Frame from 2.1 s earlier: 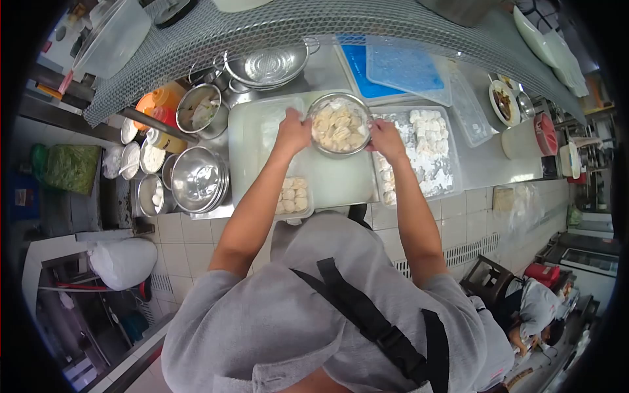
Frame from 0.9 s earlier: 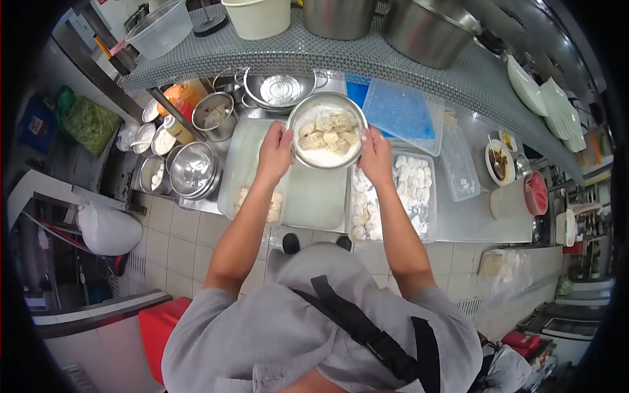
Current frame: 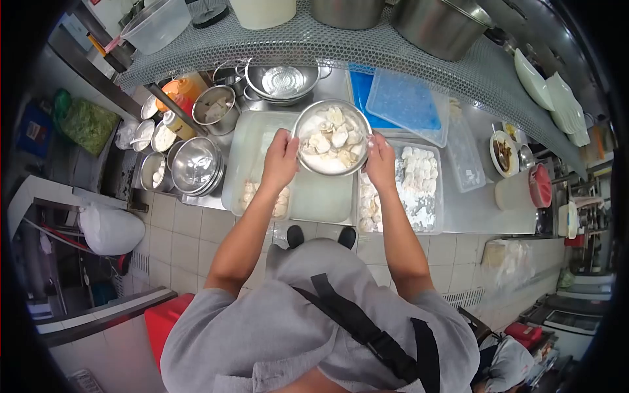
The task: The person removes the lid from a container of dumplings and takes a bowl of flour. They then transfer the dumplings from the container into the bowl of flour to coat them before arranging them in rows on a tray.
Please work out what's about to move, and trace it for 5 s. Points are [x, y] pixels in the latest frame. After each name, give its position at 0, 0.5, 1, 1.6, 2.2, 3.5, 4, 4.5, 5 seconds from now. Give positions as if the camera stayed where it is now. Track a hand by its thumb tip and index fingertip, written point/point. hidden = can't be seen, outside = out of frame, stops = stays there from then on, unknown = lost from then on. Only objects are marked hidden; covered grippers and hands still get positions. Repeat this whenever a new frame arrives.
steel bowl of flour: [332, 138] [329, 157] [329, 141] [342, 129] [338, 132] [332, 132] [331, 133] [336, 123] [339, 120]
left hand: [296, 140]/[293, 147] [302, 155]/[298, 161] [298, 143]/[296, 149] [307, 130]/[306, 138] [307, 131]/[307, 139] [301, 127]/[301, 135] [300, 132]/[298, 140] [301, 126]/[302, 134] [302, 127]/[302, 135]
right hand: [369, 139]/[359, 138] [361, 150]/[362, 151] [360, 142]/[356, 150] [377, 132]/[369, 137] [371, 131]/[365, 139] [366, 131]/[358, 136] [364, 135]/[356, 138] [371, 126]/[362, 130] [378, 117]/[369, 116]

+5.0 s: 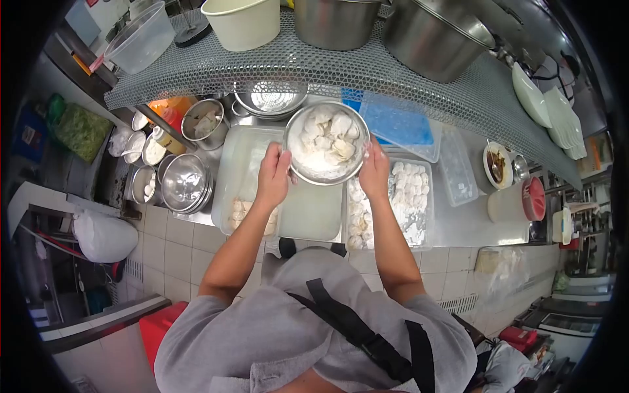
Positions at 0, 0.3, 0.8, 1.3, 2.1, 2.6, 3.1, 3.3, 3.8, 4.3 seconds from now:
steel bowl of flour: [326, 142] [321, 144] [324, 145] [324, 144] [320, 143] [323, 146] [315, 170] stops
left hand: [288, 149]/[288, 158] [288, 146]/[288, 154] [288, 151]/[288, 160] [287, 148]/[288, 156] [284, 151]/[286, 159] [287, 152]/[288, 159] [288, 172]/[288, 180] [282, 172]/[279, 178] [308, 154]/[305, 148] [319, 162]/[311, 152]
right hand: [367, 138]/[358, 136] [355, 147]/[347, 151] [360, 146]/[354, 143] [360, 138]/[354, 135] [356, 142]/[350, 139] [359, 147]/[352, 144] [347, 163]/[345, 172] [343, 159]/[348, 156] [331, 170]/[325, 164] [396, 223]/[401, 212]

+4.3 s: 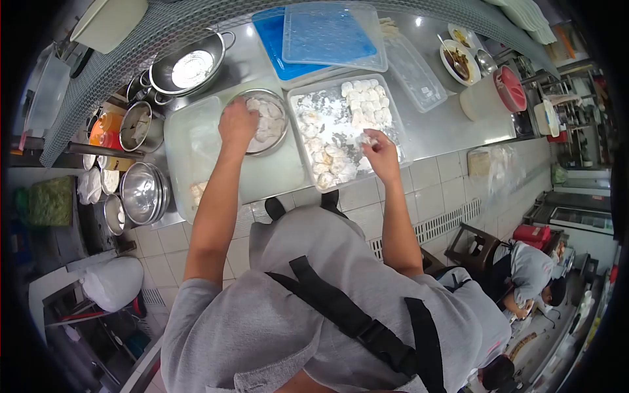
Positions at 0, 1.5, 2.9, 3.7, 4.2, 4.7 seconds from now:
flour-coated dumpling: [367, 140] [393, 130] [400, 123] hidden hidden hidden
left hand: [254, 112]/[243, 106] [364, 143]/[371, 131] [386, 134]/[387, 121] [244, 133]/[251, 118] [240, 131]/[243, 121] [226, 121]/[223, 118]
right hand: [361, 146]/[362, 133] [390, 140]/[388, 127] [404, 130]/[402, 119] [330, 110]/[326, 104] [268, 127]/[262, 121] [266, 124]/[262, 125]

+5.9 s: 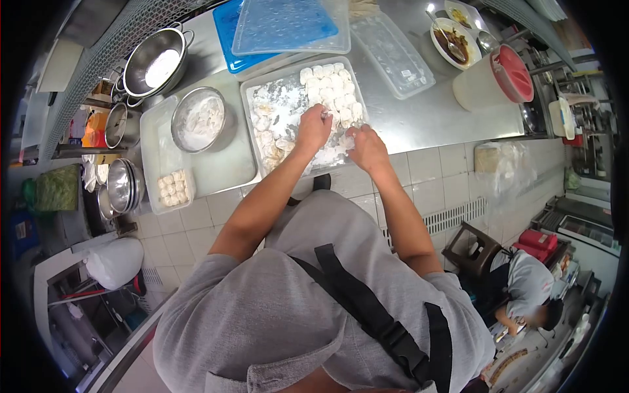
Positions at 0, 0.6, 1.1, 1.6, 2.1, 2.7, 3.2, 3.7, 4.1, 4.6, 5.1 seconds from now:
flour-coated dumpling: [347, 141] [332, 134] [347, 124] [342, 123] hidden hidden hidden hidden hidden hidden hidden
flour-coated dumpling: hidden hidden hidden hidden hidden hidden hidden hidden hidden [192, 119] [330, 131]
left hand: [331, 117]/[326, 113] [327, 132]/[327, 128] [324, 120]/[315, 116] [317, 122]/[310, 114] [304, 117]/[299, 107] [197, 126]/[195, 117] [200, 137]/[198, 129] [199, 135]/[199, 128] [199, 138]/[198, 129] [194, 128]/[192, 116] [325, 140]/[326, 125]
right hand: [354, 148]/[349, 135] [341, 140]/[332, 129] [346, 130]/[344, 121] [340, 127]/[342, 121] [340, 122]/[344, 114] [331, 129]/[333, 122] [332, 131]/[335, 125] [330, 127]/[332, 121] [332, 126]/[335, 120] [340, 126]/[342, 119] [335, 138]/[334, 124]

